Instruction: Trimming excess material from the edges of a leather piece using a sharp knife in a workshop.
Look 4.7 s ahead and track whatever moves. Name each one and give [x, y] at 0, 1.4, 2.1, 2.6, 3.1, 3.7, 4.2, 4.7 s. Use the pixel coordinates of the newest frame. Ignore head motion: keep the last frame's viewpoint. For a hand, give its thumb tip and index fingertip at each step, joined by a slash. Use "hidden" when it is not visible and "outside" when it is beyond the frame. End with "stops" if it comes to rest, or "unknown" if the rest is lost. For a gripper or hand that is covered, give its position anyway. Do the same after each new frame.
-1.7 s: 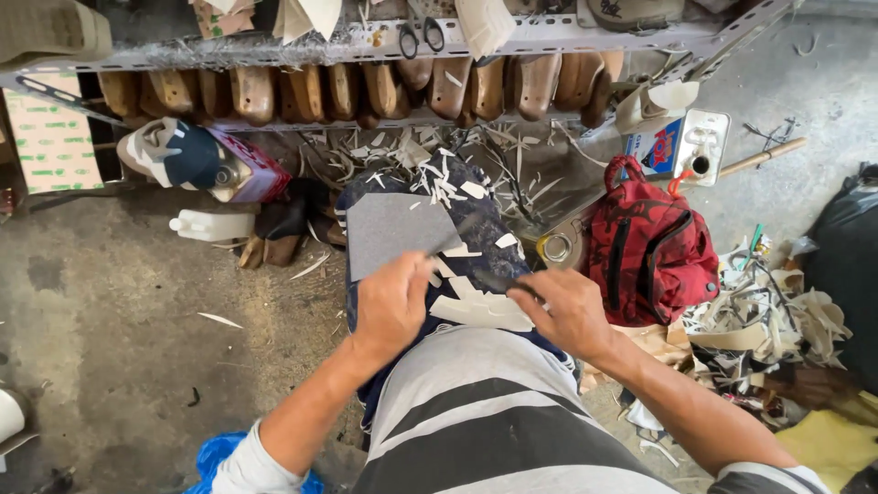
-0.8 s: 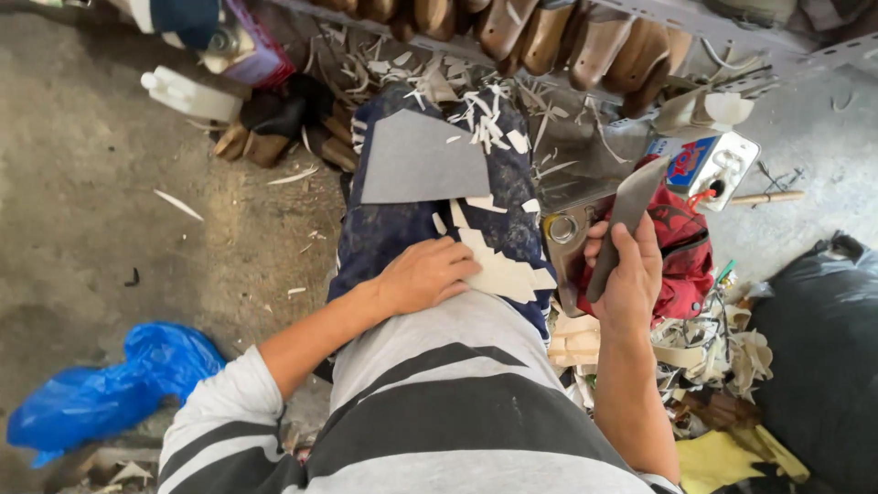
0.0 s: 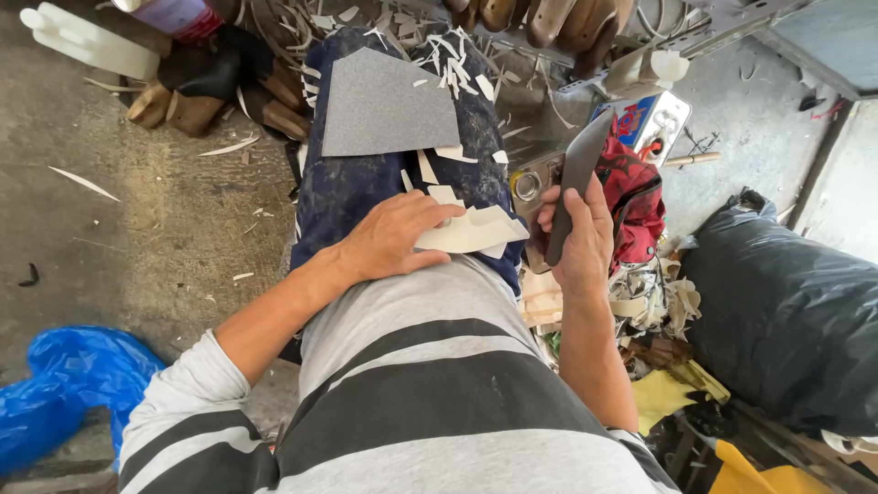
flat steel knife: [576, 178] [486, 85] [475, 93] [456, 112] [446, 117] [445, 74] [460, 121] [449, 114]
cream leather piece with tab: [469, 229] [375, 116] [376, 107] [374, 107] [373, 105] [374, 100] [384, 73] [382, 71]
left hand: [454, 259]/[460, 214] [419, 154]/[421, 108] [417, 148]/[422, 104] [413, 143]/[422, 101] [412, 140]/[422, 104] [414, 140]/[422, 102] [412, 142]/[426, 109] [412, 140]/[424, 110]
right hand: [572, 193]/[575, 165] [485, 123]/[486, 93] [479, 132]/[477, 104] [465, 144]/[463, 117] [459, 149]/[453, 126] [456, 108]/[450, 83] [473, 149]/[467, 126] [467, 141]/[458, 120]

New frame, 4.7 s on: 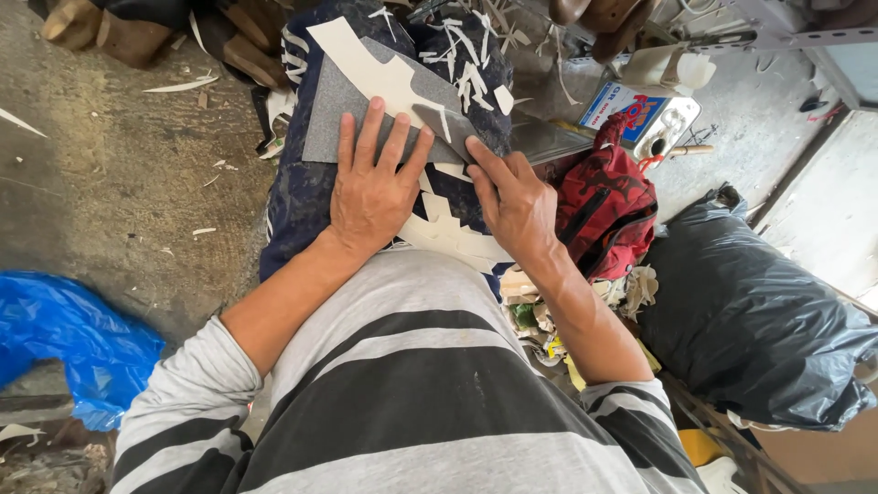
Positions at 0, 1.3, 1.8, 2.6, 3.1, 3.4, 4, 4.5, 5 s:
flat steel knife: [460, 136] [433, 123] [430, 120] [464, 85] [436, 125] [434, 79] [455, 137] [438, 131] [420, 124]
cream leather piece with tab: [387, 84] [388, 100] [386, 102] [394, 111] [386, 107] [392, 102] [396, 113] stops
left hand: [413, 157]/[432, 129] [410, 166]/[417, 131] [409, 166]/[420, 133] [403, 159]/[428, 127] [408, 161]/[427, 136] [409, 161]/[425, 131] [401, 168]/[418, 140] [404, 165]/[417, 139] [412, 175]/[423, 142]
right hand: [476, 169]/[469, 145] [448, 158]/[441, 132] [448, 159]/[439, 132] [474, 131]/[477, 97] [453, 163]/[445, 136] [452, 124]/[446, 96] [478, 169]/[469, 143] [464, 157]/[453, 134] [447, 153]/[437, 130]

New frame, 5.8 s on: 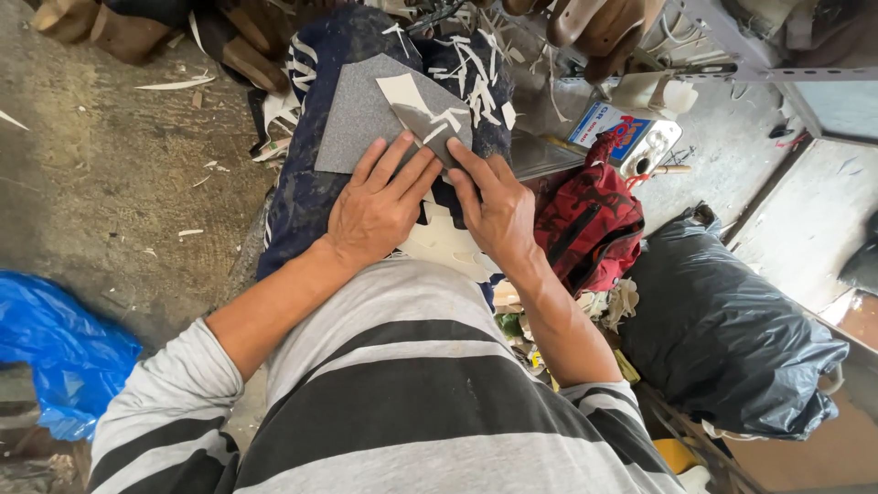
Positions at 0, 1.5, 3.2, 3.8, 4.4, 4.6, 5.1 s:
flat steel knife: [436, 134] [470, 59] [571, 173] [595, 173] [587, 194] [561, 184] [467, 153]
cream leather piece with tab: [424, 123] [434, 138] outside hidden hidden hidden hidden
cream leather piece with tab: hidden [448, 218] [448, 218] [448, 217] [449, 225] [395, 133] [379, 123]
left hand: [417, 187]/[440, 160] [422, 180]/[446, 149] outside [444, 246]/[444, 238] [432, 242]/[443, 226] [385, 144]/[393, 125] [438, 174]/[437, 129]
right hand: [455, 173]/[448, 147] [478, 104]/[487, 73] [578, 190]/[568, 174] [600, 202]/[590, 179] [590, 226]/[583, 202] [565, 217]/[560, 185] [476, 192]/[482, 163]

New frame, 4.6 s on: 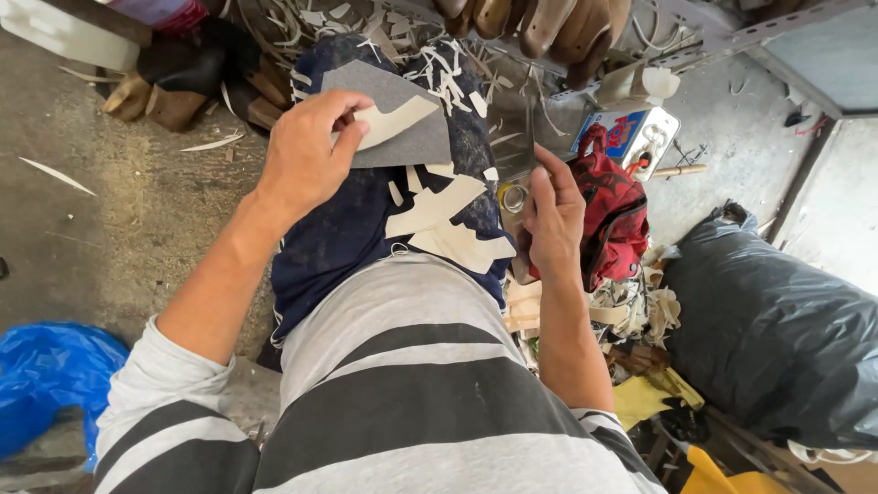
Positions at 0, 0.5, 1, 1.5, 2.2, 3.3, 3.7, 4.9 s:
flat steel knife: [531, 144] [438, 127] [435, 125] [460, 71] [449, 126] [427, 114] [413, 109] [421, 114]
cream leather piece with tab: [376, 125] [364, 122] [364, 120] [367, 109] [370, 97] [381, 103] [386, 111] [384, 114]
left hand: [361, 124]/[367, 108] [416, 152]/[409, 111] [420, 147]/[411, 109] [430, 156]/[413, 116] [416, 154]/[412, 115] [403, 152]/[407, 119] [401, 155]/[403, 120] [393, 148]/[408, 117]
right hand: [539, 173]/[532, 149] [451, 160]/[454, 135] [446, 158]/[448, 137] [472, 109]/[480, 82] [468, 153]/[463, 131] [448, 142]/[443, 122] [433, 137]/[430, 115] [438, 145]/[437, 122]

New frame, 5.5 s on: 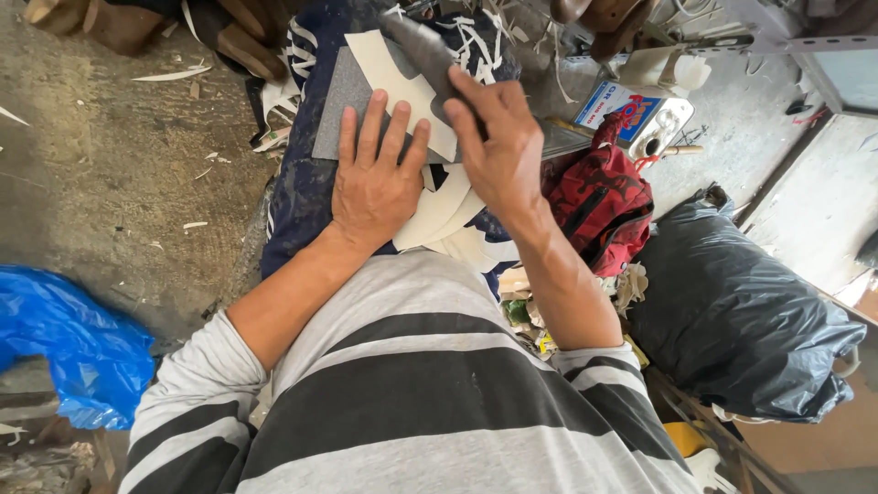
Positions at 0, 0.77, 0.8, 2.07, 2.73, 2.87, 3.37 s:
flat steel knife: [434, 62] [458, 131] [457, 130] [440, 128] [414, 111] [407, 108] [453, 97]
cream leather piece with tab: [403, 93] [403, 114] [403, 113] [417, 116] [419, 111] [423, 111] [402, 108]
left hand: [411, 154]/[426, 125] [407, 162]/[426, 132] [406, 163]/[425, 133] [416, 170]/[432, 138] [413, 170]/[428, 143] [412, 171]/[427, 144] [390, 151]/[406, 108]
right hand: [458, 112]/[459, 83] [481, 162]/[478, 138] [481, 161]/[478, 137] [463, 160]/[460, 135] [436, 147]/[435, 118] [430, 143]/[429, 112] [473, 137]/[480, 100]

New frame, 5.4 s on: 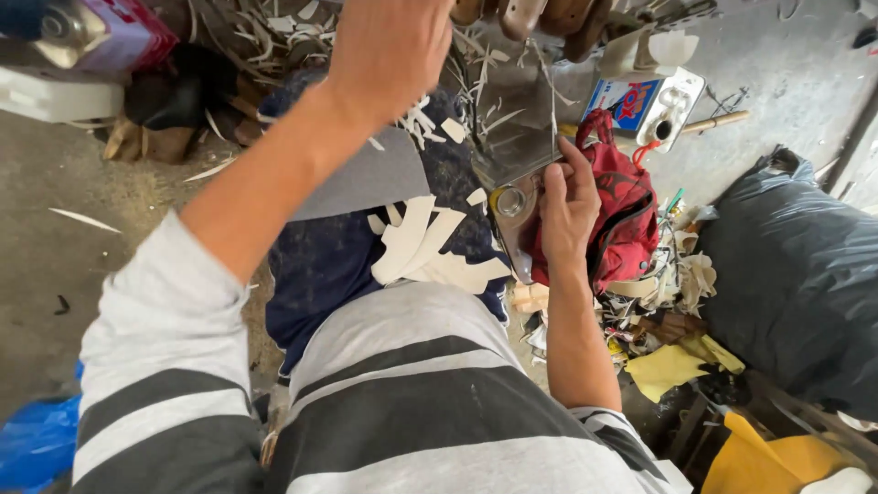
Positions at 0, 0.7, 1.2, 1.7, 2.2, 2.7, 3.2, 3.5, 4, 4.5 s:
flat steel knife: [554, 123] [536, 180] [522, 193] [459, 198] [404, 177] [477, 154] [401, 195] [396, 189] [376, 165] [417, 183]
cream leather piece with tab: [403, 240] [448, 282] [445, 284] [314, 193] [324, 208] [336, 192] [334, 181] [331, 180] [330, 180] [330, 150]
right hand: [556, 167]/[561, 145] [537, 215]/[543, 190] [524, 223]/[531, 192] [474, 227]/[479, 201] [429, 208]/[431, 184] [482, 194]/[486, 166] [417, 227]/[417, 202] [413, 222]/[411, 199] [397, 199]/[394, 177] [436, 213]/[435, 188]

